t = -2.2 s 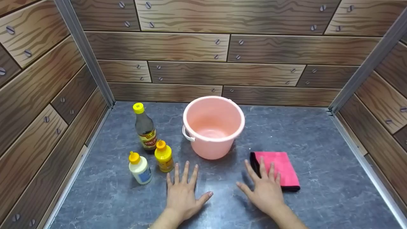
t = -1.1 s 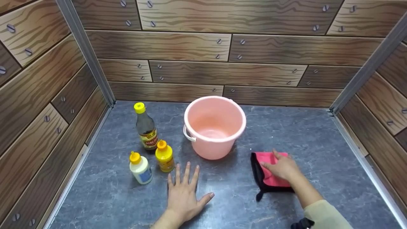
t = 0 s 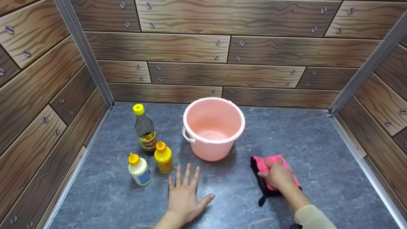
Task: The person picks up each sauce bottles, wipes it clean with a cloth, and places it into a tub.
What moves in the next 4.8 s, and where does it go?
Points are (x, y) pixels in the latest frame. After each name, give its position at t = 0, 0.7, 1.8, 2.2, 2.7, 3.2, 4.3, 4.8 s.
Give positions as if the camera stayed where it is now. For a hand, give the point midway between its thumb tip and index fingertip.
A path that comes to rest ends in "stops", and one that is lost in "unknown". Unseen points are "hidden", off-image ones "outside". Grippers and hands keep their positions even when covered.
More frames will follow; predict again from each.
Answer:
pink cloth with black trim: (270, 173) (267, 174) (257, 177) (249, 176) (240, 179) (237, 181) (232, 181) (231, 181)
yellow squeeze bottle with orange cap: (163, 158) (163, 158) (163, 158) (163, 158) (163, 158) (165, 156) (179, 164) (195, 170)
left hand: (212, 181) (210, 180) (193, 171) (181, 159) (172, 145) (172, 147) (187, 153) (204, 159)
right hand: (266, 167) (269, 175) (262, 181) (253, 179) (245, 182) (242, 185) (237, 186) (235, 186)

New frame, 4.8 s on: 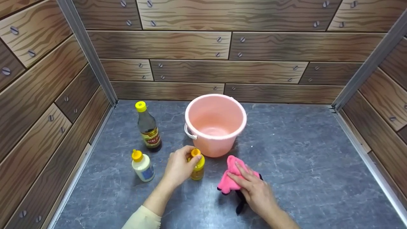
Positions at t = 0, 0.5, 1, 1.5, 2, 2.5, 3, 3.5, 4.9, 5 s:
pink cloth with black trim: (233, 177) (231, 176) (224, 175) (220, 174) (219, 174) (219, 174) (219, 175) (219, 175) (223, 183) (223, 184)
yellow squeeze bottle with orange cap: (197, 166) (213, 169) (213, 169) (213, 165) (212, 165) (212, 165) (212, 166) (211, 166) (214, 169) (214, 169)
left hand: (206, 155) (222, 159) stops
right hand: (237, 181) (236, 181) (230, 180) (224, 178) (223, 178) (223, 179) (223, 179) (224, 180) (225, 187) (225, 187)

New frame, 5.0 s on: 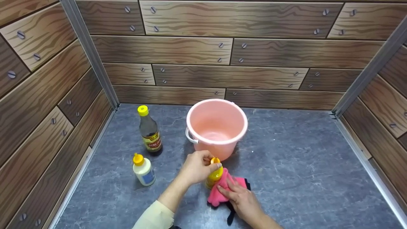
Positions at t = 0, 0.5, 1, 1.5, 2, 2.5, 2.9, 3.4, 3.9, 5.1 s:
pink cloth with black trim: (224, 189) (226, 189) (236, 182) (235, 178) (233, 178) (231, 176) (227, 173) (225, 172) (222, 174) (221, 178)
right hand: (226, 192) (227, 193) (237, 184) (240, 184) (237, 183) (235, 180) (232, 178) (228, 176) (225, 180) (225, 184)

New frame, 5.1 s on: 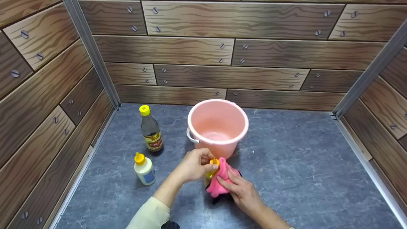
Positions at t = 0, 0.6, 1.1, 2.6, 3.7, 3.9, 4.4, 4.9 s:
pink cloth with black trim: (221, 178) (223, 182) (224, 184) (228, 188) (241, 173) (239, 174) (237, 175) (234, 175)
right hand: (226, 184) (227, 189) (227, 190) (229, 190) (247, 177) (245, 178) (242, 179) (240, 179)

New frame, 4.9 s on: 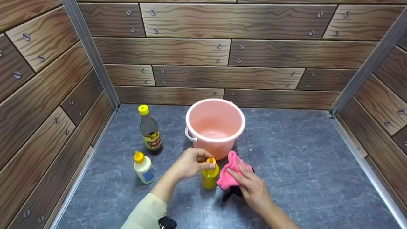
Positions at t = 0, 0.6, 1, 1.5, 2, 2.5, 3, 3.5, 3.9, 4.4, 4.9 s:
pink cloth with black trim: (231, 172) (228, 171) (224, 170) (222, 171) (221, 172) (220, 174) (221, 177) (222, 179) (223, 181) (224, 184) (226, 185)
right hand: (237, 176) (232, 176) (228, 175) (225, 176) (225, 178) (224, 181) (225, 182) (226, 185) (226, 187) stops

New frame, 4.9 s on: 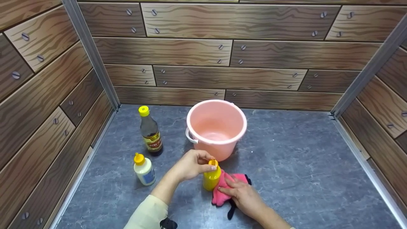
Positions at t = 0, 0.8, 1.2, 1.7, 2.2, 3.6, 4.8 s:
pink cloth with black trim: (227, 188) (231, 180) (242, 171) (243, 171) (242, 172) (227, 172) (221, 173)
right hand: (227, 192) (235, 183) (249, 174) (251, 175) (250, 176) (233, 176) (225, 178)

